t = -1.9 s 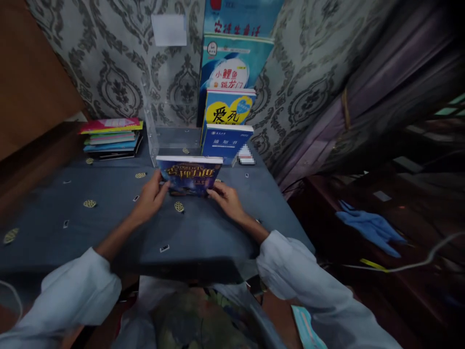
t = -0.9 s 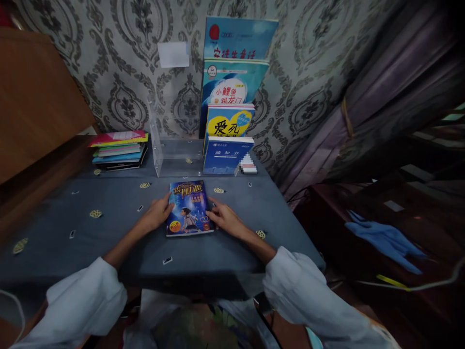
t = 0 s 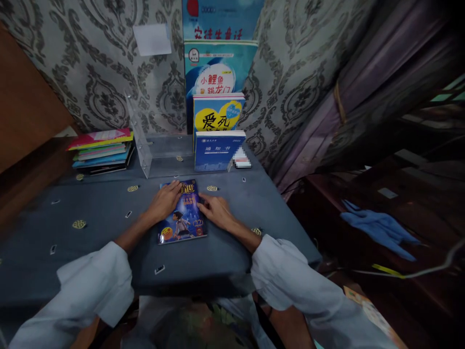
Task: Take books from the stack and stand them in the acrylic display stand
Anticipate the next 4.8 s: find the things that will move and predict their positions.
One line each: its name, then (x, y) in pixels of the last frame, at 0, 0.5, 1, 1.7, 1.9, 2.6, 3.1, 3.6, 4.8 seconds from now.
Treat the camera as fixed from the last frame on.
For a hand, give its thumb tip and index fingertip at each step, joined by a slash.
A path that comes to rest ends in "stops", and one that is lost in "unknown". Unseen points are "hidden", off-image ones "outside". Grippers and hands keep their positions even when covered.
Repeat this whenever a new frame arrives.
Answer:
left hand: (180, 194)/(184, 186) (189, 189)/(196, 183) (189, 190)/(196, 183) (190, 191)/(197, 184) (191, 195)/(199, 188) (186, 238)/(194, 223) (158, 257)/(169, 235) (203, 263)/(208, 242) (164, 191)/(167, 182)
right hand: (197, 204)/(195, 195) (198, 204)/(195, 193) (199, 209)/(190, 199) (209, 246)/(195, 240) (209, 245)/(195, 239) (209, 246)/(195, 239) (209, 246)/(195, 239) (213, 241)/(199, 223) (189, 192)/(187, 182)

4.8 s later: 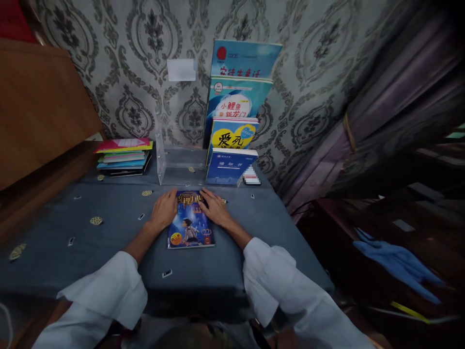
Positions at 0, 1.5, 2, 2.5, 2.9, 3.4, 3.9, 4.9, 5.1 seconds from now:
dark blue paperback with gold title: (190, 218) (187, 216) (172, 216) (171, 212) (170, 214) stops
left hand: (175, 197)/(179, 189) (177, 190)/(178, 189) (185, 189)/(186, 189) (200, 223)/(204, 208) (197, 225)/(199, 211) (197, 226)/(200, 213) (196, 226)/(199, 214) stops
right hand: (199, 201)/(197, 191) (201, 194)/(199, 191) (194, 210)/(198, 207) (202, 206)/(196, 201) (198, 208)/(189, 200) (190, 197)/(182, 193) (203, 212)/(195, 209) (210, 208)/(204, 207) (210, 208)/(203, 208)

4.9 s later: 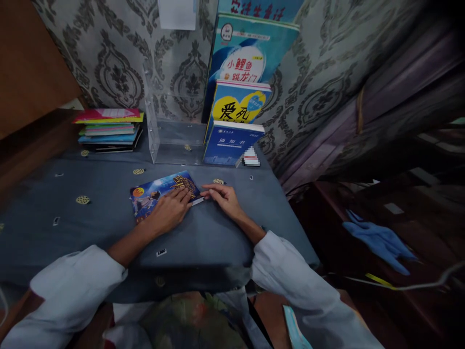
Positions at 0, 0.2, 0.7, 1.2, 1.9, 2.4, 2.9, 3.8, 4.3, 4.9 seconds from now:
dark blue paperback with gold title: (165, 197) (165, 198) (164, 197) (166, 196) (175, 196) (179, 188) (178, 186) stops
left hand: (191, 203)/(192, 195) (191, 204)/(192, 195) (192, 204)/(191, 194) (184, 204)/(187, 194) (168, 197)/(160, 194) (173, 187)/(167, 185) (172, 184)/(169, 176) (169, 184)/(168, 175) (171, 186)/(173, 182) (187, 219)/(187, 200)
right hand: (207, 189)/(200, 188) (207, 189)/(200, 188) (204, 194)/(198, 193) (203, 194)/(197, 194) (191, 194)/(188, 184) (187, 182)/(186, 170) (186, 182)/(186, 169) (192, 201)/(186, 194) (189, 214)/(186, 203) (191, 212)/(187, 204)

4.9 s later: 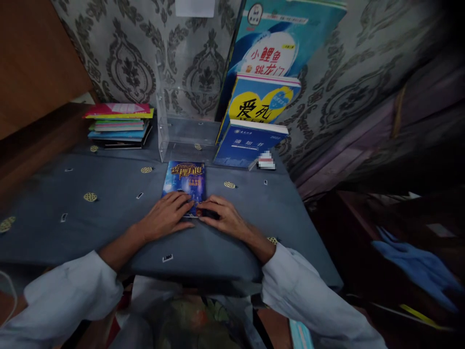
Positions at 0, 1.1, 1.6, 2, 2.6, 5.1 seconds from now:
dark blue paperback with gold title: (183, 188) (183, 187) (185, 189) (183, 189) (189, 191) (195, 191)
left hand: (194, 225)/(196, 204) (196, 217)/(197, 202) (182, 190)/(181, 179) (176, 168)/(173, 163) (176, 160)/(178, 163) (188, 168)/(188, 171)
right hand: (199, 217)/(195, 208) (200, 215)/(196, 210) (198, 200)/(194, 188) (194, 193)/(195, 177) (196, 192)/(199, 173) (220, 175)/(213, 169)

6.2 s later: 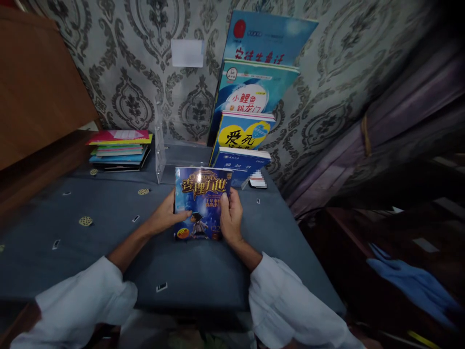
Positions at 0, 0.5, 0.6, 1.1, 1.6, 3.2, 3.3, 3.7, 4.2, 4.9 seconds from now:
dark blue paperback with gold title: (201, 204) (206, 199) (206, 199) (210, 209) (230, 218) (240, 162) (239, 162) (237, 161) (235, 165) (233, 166)
left hand: (196, 213)/(193, 188) (195, 213)/(195, 190) (196, 214)/(195, 190) (196, 220)/(198, 204) (202, 223)/(204, 218) (218, 167)/(219, 157) (218, 167)/(219, 157) (218, 168)/(211, 160) (218, 169)/(213, 159) (216, 170)/(210, 154)
right hand: (224, 193)/(219, 187) (227, 195)/(224, 188) (227, 197)/(224, 188) (226, 227)/(224, 213) (240, 230)/(238, 225) unknown

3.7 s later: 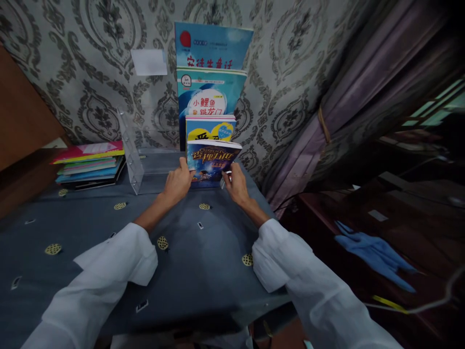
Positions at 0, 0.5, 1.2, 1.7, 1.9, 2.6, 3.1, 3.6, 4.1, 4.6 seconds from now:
left hand: (193, 172)/(186, 165) (193, 173)/(188, 164) (192, 174)/(185, 159) (193, 174)/(185, 159) (193, 174)/(184, 158) (192, 174)/(186, 160) (191, 175)/(186, 161) (190, 176)/(186, 162) (138, 178)/(143, 169) (125, 157)/(111, 145)
right hand: (223, 171)/(223, 172) (222, 175)/(221, 169) (223, 171)/(223, 160) (225, 173)/(221, 161) (224, 174)/(221, 162) (224, 173)/(223, 161) (224, 174)/(223, 160) (223, 176)/(225, 161) (207, 198)/(207, 192) (186, 213)/(182, 215)

